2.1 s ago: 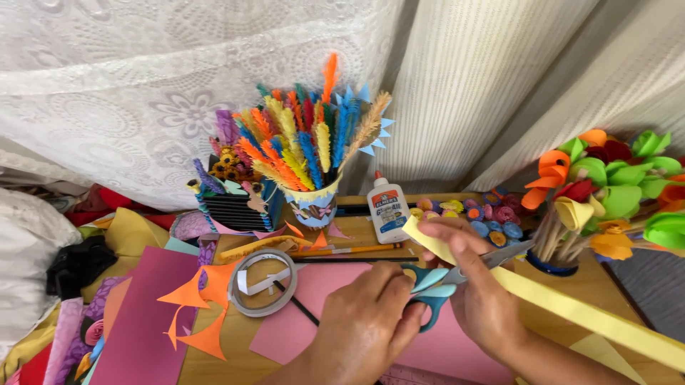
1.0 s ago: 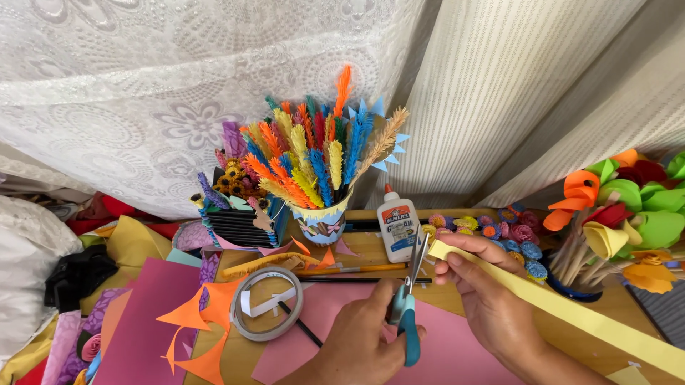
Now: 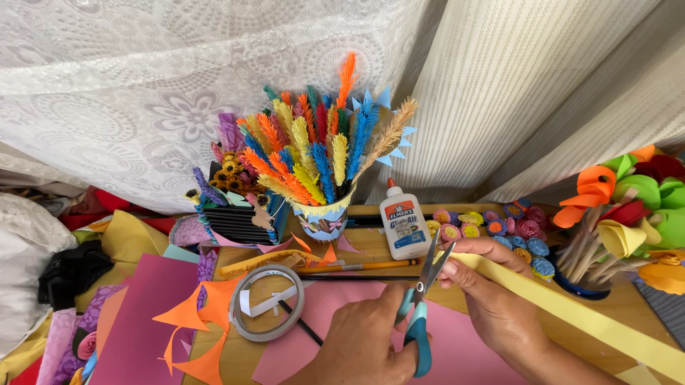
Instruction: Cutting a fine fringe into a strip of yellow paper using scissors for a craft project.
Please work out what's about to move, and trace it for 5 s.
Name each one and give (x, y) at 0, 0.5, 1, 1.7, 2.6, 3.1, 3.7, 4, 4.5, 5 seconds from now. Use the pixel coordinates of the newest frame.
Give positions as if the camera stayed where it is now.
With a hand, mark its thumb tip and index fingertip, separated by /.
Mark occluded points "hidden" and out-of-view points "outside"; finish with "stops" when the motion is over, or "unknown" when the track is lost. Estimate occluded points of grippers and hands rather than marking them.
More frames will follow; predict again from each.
left hand: (415, 347)/(412, 304) (421, 349)/(417, 301) (416, 347)/(414, 309) (409, 349)/(416, 305) (415, 355)/(415, 318) (419, 357)/(417, 315) (414, 351)/(418, 317) (417, 358)/(415, 326) stops

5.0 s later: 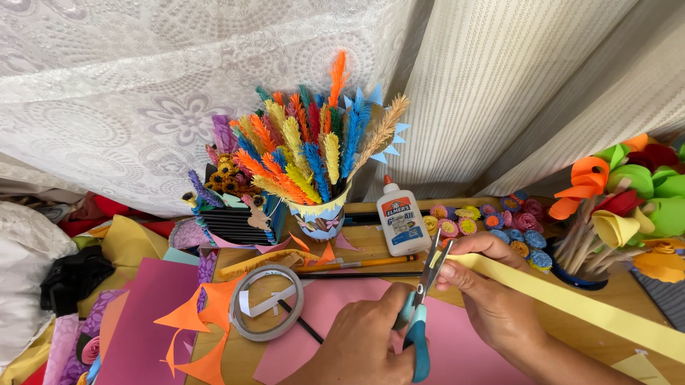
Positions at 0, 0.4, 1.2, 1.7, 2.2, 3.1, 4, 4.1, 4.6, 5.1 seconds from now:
left hand: (412, 351)/(413, 318) (410, 351)/(412, 318) (400, 345)/(407, 314) (401, 342)/(405, 314) (402, 350)/(406, 322) (403, 348)/(405, 322) (400, 348)/(406, 318) (406, 353)/(406, 325) (404, 351)/(411, 321) (397, 349)/(408, 323)

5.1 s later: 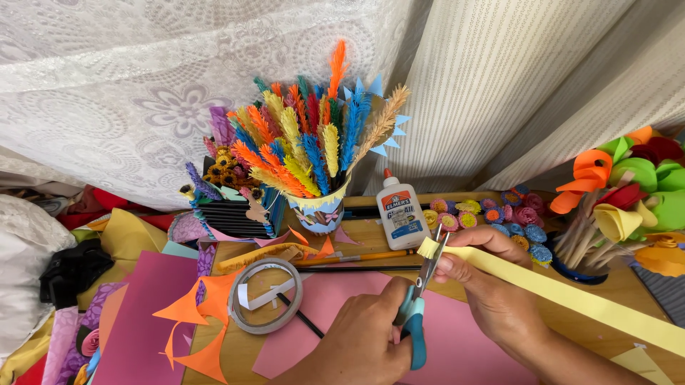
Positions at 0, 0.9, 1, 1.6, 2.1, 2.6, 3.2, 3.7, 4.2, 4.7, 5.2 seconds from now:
left hand: (397, 341)/(408, 316) (403, 341)/(411, 313) (402, 341)/(407, 314) (404, 346)/(406, 314) (409, 349)/(411, 319) (406, 349)/(404, 325) (403, 345)/(406, 323) (408, 347)/(412, 323) stops

